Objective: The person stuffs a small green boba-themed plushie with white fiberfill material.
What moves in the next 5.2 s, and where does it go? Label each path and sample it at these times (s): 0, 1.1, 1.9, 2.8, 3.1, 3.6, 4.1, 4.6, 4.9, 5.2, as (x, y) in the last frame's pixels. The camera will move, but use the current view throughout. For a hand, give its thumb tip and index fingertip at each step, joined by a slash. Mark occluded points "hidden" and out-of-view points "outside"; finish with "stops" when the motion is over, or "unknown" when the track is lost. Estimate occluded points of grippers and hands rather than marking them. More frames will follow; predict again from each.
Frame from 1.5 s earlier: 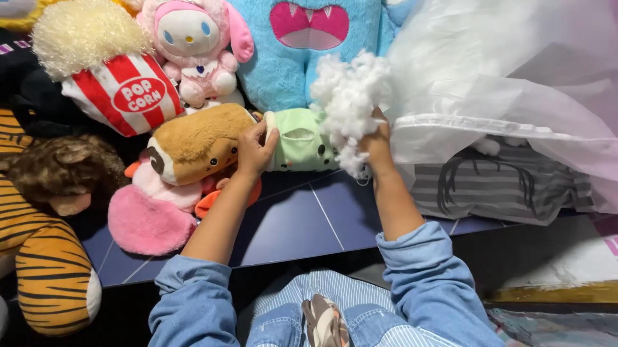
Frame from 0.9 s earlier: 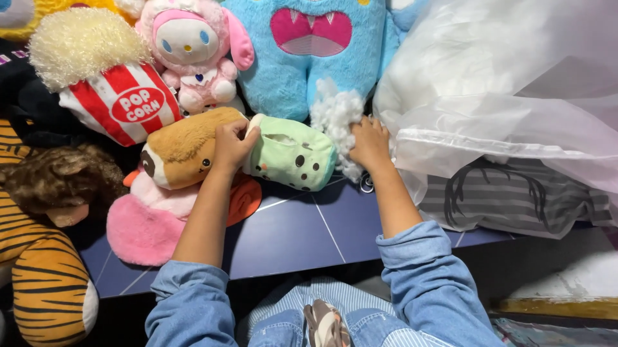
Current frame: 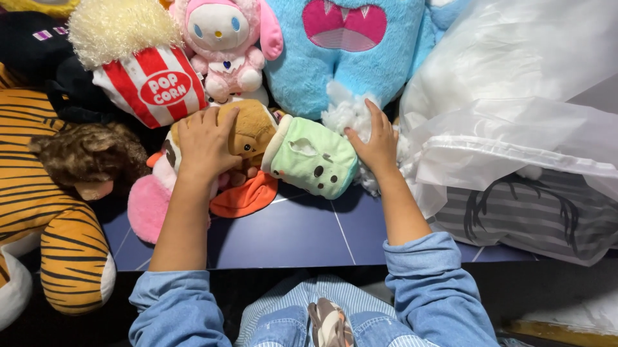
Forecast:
small green boba plushie: (311, 157) (311, 157) (286, 135) (263, 111) (264, 113) (264, 113) (293, 118) stops
clump of white fiberfill: (361, 133) (357, 135) (359, 142) (362, 143) (365, 145) (367, 149) (356, 123) (332, 140) (335, 138) (328, 143)
tan-brown cylindrical plushie: (224, 133) (147, 172) (137, 176) stops
left hand: (241, 158)/(235, 109) (178, 171)/(132, 140) (253, 128)/(254, 96) (254, 135)/(226, 111) (253, 137)/(226, 113) (254, 135)/(228, 112) (282, 146)/(259, 116) (286, 138)/(268, 118) (286, 134)/(282, 125) (281, 130)/(281, 127)
right hand: (344, 129)/(366, 99) (345, 134)/(362, 107) (351, 136)/(372, 103) (306, 145)/(317, 122) (299, 148)/(320, 136) (319, 154)/(316, 139) (357, 112)/(366, 94) (298, 140)/(302, 108) (307, 139)/(306, 118) (285, 158)/(278, 146)

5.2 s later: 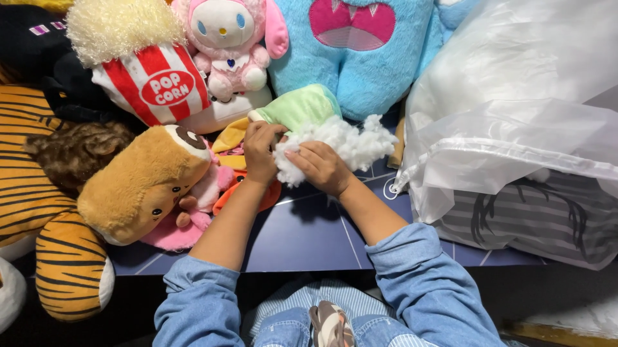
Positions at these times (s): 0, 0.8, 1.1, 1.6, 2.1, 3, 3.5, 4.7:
small green boba plushie: (297, 120) (302, 120) (304, 124) (306, 126) (306, 124) (310, 126) (301, 124) (306, 122)
clump of white fiberfill: (335, 147) (344, 148) (357, 146) (357, 150) (357, 150) (365, 151) (344, 155) (347, 154)
left hand: (287, 134)/(286, 131) (303, 141)/(301, 141) (319, 151)/(317, 148) (320, 159)/(294, 148) (308, 153)/(290, 146) (298, 155)/(291, 136) (281, 141)/(272, 126) (282, 133)/(279, 124)
right hand: (292, 163)/(284, 151) (315, 136)/(318, 128) (305, 146)/(311, 122) (314, 137)/(324, 121) (306, 149)/(313, 115) (299, 148)/(304, 152) (302, 167)/(309, 118) (297, 152)/(290, 142)

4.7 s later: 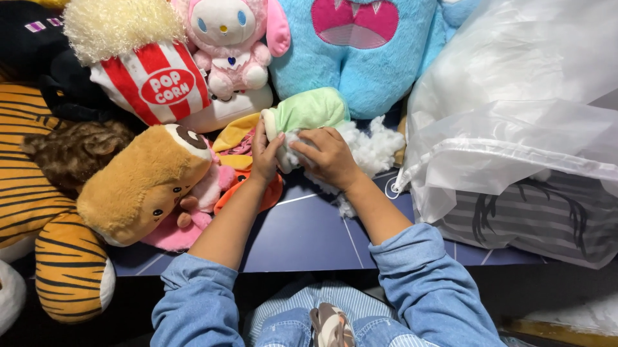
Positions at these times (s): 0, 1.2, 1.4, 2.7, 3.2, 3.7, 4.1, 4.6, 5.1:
small green boba plushie: (306, 121) (304, 123) (306, 124) (317, 129) (326, 133) (316, 127) (323, 132) (318, 129) (318, 132)
clump of white fiberfill: (348, 154) (350, 161) (349, 162) (356, 172) (359, 177) stops
left hand: (282, 133)/(278, 124) (297, 141)/(277, 126) (298, 145)/(279, 130) (303, 156)/(301, 145) (324, 171)/(316, 164) (299, 153)/(285, 127) (312, 167)/(305, 134) (305, 154)/(300, 121) (295, 148)/(283, 119)
right hand: (297, 152)/(290, 141) (324, 176)/(328, 121) (333, 161)/(328, 132) (318, 154)/(317, 150) (323, 134)/(320, 112) (324, 160)/(332, 98) (318, 141)/(326, 110) (326, 157)/(324, 108) (334, 206)/(319, 181)

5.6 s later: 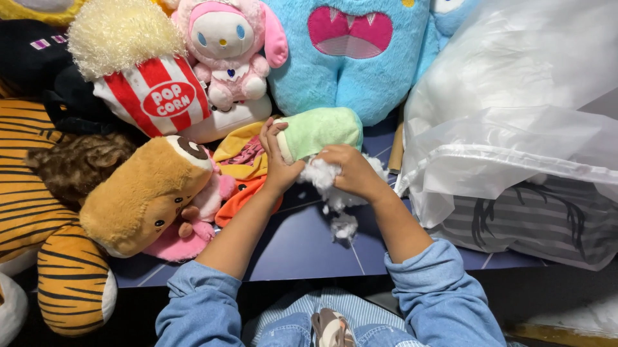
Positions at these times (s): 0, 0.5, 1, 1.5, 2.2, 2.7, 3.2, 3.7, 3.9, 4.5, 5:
small green boba plushie: (319, 135) (317, 133) (320, 134) (317, 132) (332, 140) (325, 136) (318, 132) (331, 142) (333, 143) (322, 135) (323, 136)
clump of white fiberfill: (341, 179) (341, 171) (345, 168) (344, 166) (365, 177) (352, 177) (338, 177) (356, 185) (356, 185) (339, 179) (344, 181)
left hand: (300, 159)/(285, 125) (306, 150)/(280, 124) (304, 161)/(289, 126) (299, 153)/(279, 123) (324, 176)/(322, 140) (308, 161)/(296, 133) (306, 148)/(280, 129) (323, 171)/(314, 143) (318, 175)/(317, 143) (309, 148)/(289, 126) (314, 153)/(290, 127)
right hand: (316, 174)/(313, 166) (291, 201)/(287, 162) (307, 161)/(311, 138) (304, 169)/(297, 151) (327, 151)/(330, 133) (314, 172)/(322, 136) (320, 170)/(311, 162) (343, 150)/(329, 123) (338, 137)/(331, 121) (315, 170)/(321, 134) (302, 178)/(303, 164)

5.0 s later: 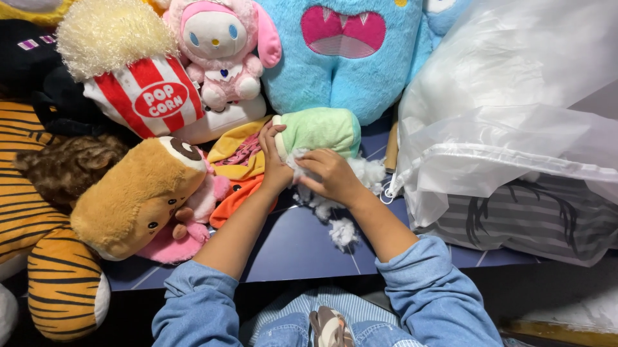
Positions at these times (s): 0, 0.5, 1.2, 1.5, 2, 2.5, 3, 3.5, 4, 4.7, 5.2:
small green boba plushie: (318, 136) (318, 137) (330, 143) (323, 139) (321, 138) (321, 135) (319, 132) (320, 130) (320, 132) (330, 138) (315, 128)
clump of white fiberfill: (339, 180) (341, 182) (351, 186) (351, 186) (345, 185) (342, 179) (341, 170) (341, 166) (342, 170) (363, 175) (335, 169)
left hand: (308, 153)/(284, 127) (308, 154)/(286, 129) (315, 177)/(319, 142) (303, 166)/(297, 138) (300, 167)/(293, 135) (299, 166)/(287, 135) (299, 161)/(284, 131) (297, 152)/(276, 128) (300, 161)/(281, 126) (311, 175)/(312, 148) (285, 158)/(269, 134)
right hand: (297, 177)/(298, 164) (308, 165)/(304, 166) (324, 150)/(329, 126) (307, 165)/(310, 131) (309, 160)/(316, 162) (306, 184)/(307, 156) (308, 167)/(299, 167) (305, 164)/(300, 154) (312, 161)/(302, 154) (329, 151)/(321, 113) (309, 202)/(297, 168)

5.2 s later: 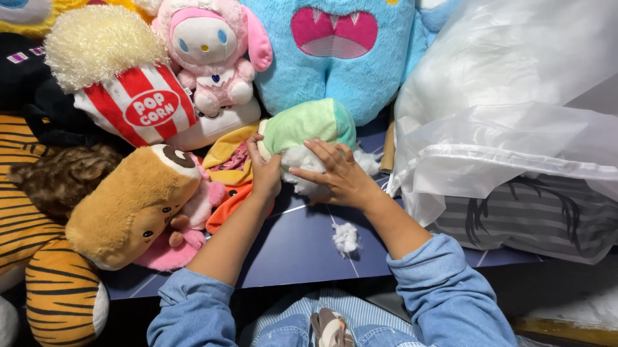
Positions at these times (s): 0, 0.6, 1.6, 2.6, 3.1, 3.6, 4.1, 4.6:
small green boba plushie: (308, 129) (316, 132) (317, 134) (318, 138) (320, 136) (322, 139) (309, 141) (317, 139)
clump of white fiberfill: (328, 170) (333, 169) (339, 169) (351, 173) (357, 171) (367, 169) stops
left hand: (279, 160)/(262, 137) (303, 163)/(280, 142) (305, 161)/(278, 136) (298, 170)/(290, 144) (301, 164)/(278, 150) (291, 156)/(294, 158) (271, 147)/(277, 149) (317, 181)/(292, 139)
right hand: (304, 203)/(291, 170) (307, 166)/(299, 156) (313, 167)/(303, 163) (306, 164)/(305, 125) (307, 161)/(301, 156) (308, 157)/(309, 157) (289, 185)/(291, 155) (316, 167)/(314, 155)

